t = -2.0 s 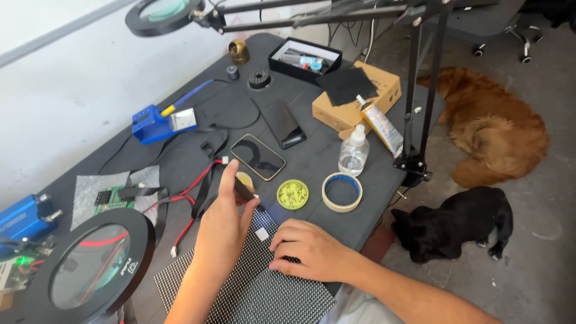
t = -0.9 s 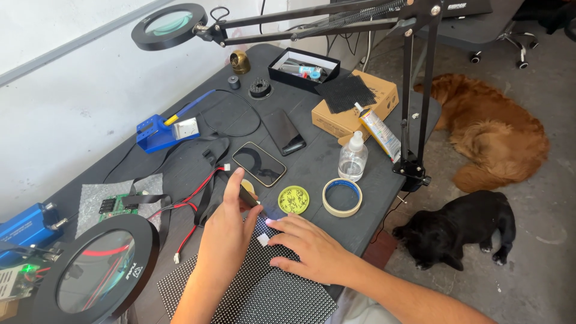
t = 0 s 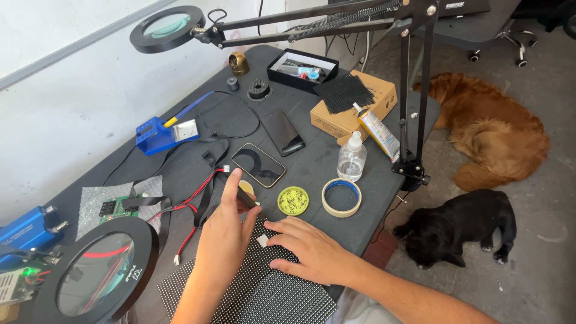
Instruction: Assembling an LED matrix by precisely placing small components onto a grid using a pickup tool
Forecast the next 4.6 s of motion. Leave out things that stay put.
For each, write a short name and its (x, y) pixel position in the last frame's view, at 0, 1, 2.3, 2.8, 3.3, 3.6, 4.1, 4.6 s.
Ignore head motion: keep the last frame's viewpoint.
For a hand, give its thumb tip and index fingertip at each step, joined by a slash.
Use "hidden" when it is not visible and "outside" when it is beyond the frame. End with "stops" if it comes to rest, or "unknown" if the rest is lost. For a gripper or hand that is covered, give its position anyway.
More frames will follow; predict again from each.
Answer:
black pen-shaped light tool: (246, 199) (240, 199) (229, 196) (228, 176) (233, 179) (233, 179) (237, 179) (240, 181)
left hand: (258, 213)/(237, 173) (251, 209)/(229, 170) (244, 206)/(215, 165) (240, 190)/(218, 146) (244, 193)/(225, 149) (244, 193)/(225, 150) (247, 195)/(229, 149) (249, 195)/(232, 153)

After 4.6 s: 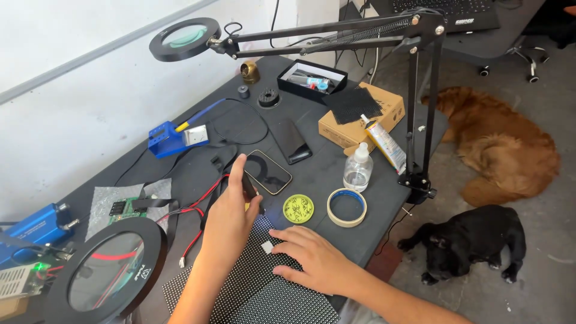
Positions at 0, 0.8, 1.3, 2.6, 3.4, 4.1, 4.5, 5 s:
black pen-shaped light tool: (248, 186) (248, 187) (248, 187) (249, 187) (246, 186) (220, 195) (221, 195) (233, 200)
left hand: (257, 200)/(242, 159) (258, 202)/(242, 159) (257, 202)/(241, 159) (259, 202)/(242, 160) (257, 201)/(238, 158) (230, 207)/(211, 164) (230, 211)/(215, 166) (243, 220)/(228, 168)
right hand: (274, 271)/(274, 253) (276, 272)/(274, 252) (275, 273)/(273, 252) (276, 272)/(274, 252) (274, 271)/(273, 251) (268, 272)/(264, 254) (267, 273)/(263, 254) (267, 279)/(254, 247)

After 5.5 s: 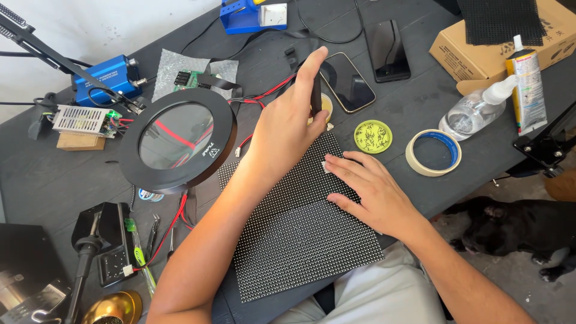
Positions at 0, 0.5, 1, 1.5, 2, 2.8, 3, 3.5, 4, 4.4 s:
left hand: (317, 113)/(323, 53) (317, 114)/(323, 55) (322, 111)/(331, 62) (329, 117)/(332, 60) stops
right hand: (330, 197)/(324, 164) (332, 195)/(324, 167) (333, 192)/(329, 166) (336, 193)/(335, 167) (341, 194)/(339, 170) (342, 194)/(342, 173) stops

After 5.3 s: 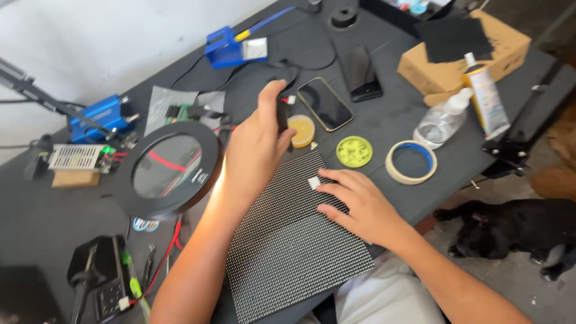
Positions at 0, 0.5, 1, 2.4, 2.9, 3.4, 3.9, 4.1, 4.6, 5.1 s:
black pen-shaped light tool: (283, 117) (285, 122) stops
left hand: (290, 135)/(282, 86) (294, 143)/(287, 97) (297, 147)/(293, 101) (291, 143)/(285, 103) stops
right hand: (318, 208)/(317, 188) (313, 207)/(307, 185) (314, 213)/(305, 182) (317, 211)/(315, 186) (324, 213)/(320, 187) stops

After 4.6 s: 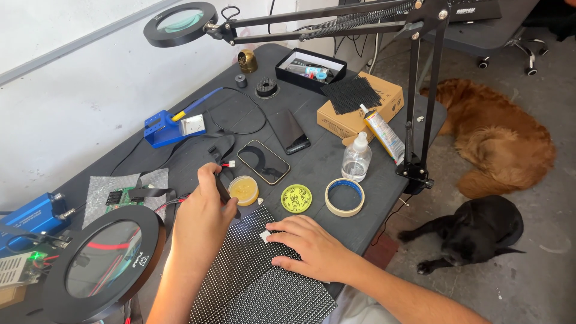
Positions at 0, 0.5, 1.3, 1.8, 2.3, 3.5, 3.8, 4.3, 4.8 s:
black pen-shaped light tool: (222, 190) (223, 191) (221, 190) (221, 191) (215, 191) hidden hidden hidden (213, 199)
left hand: (233, 202)/(217, 174) (233, 202)/(217, 174) (232, 203)/(216, 173) (239, 208)/(220, 174) (225, 207)/(212, 175) (203, 210)/(203, 182) (204, 210)/(203, 182) (216, 208)/(205, 184) (223, 210)/(202, 173)
right hand: (273, 263)/(267, 240) (273, 263)/(268, 240) (272, 264)/(267, 241) (267, 265)/(257, 239) (265, 269)/(252, 238) (266, 266)/(257, 244) (266, 266)/(257, 245) (268, 267)/(262, 244) (273, 267)/(266, 243)

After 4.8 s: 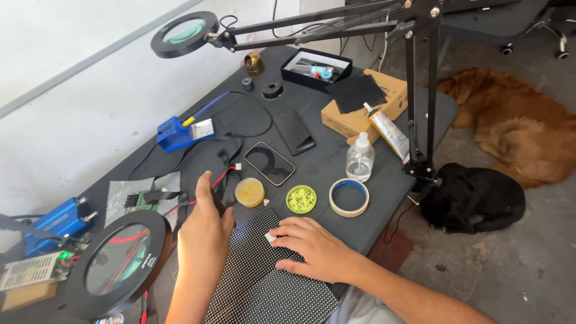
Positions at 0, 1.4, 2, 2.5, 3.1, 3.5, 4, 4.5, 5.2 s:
left hand: (228, 213)/(208, 177) (226, 214)/(203, 176) (226, 213)/(203, 174) (227, 214)/(203, 174) (216, 212)/(193, 172) (208, 216)/(192, 172) (209, 217)/(193, 171) (208, 217)/(193, 171) (217, 216)/(200, 178)

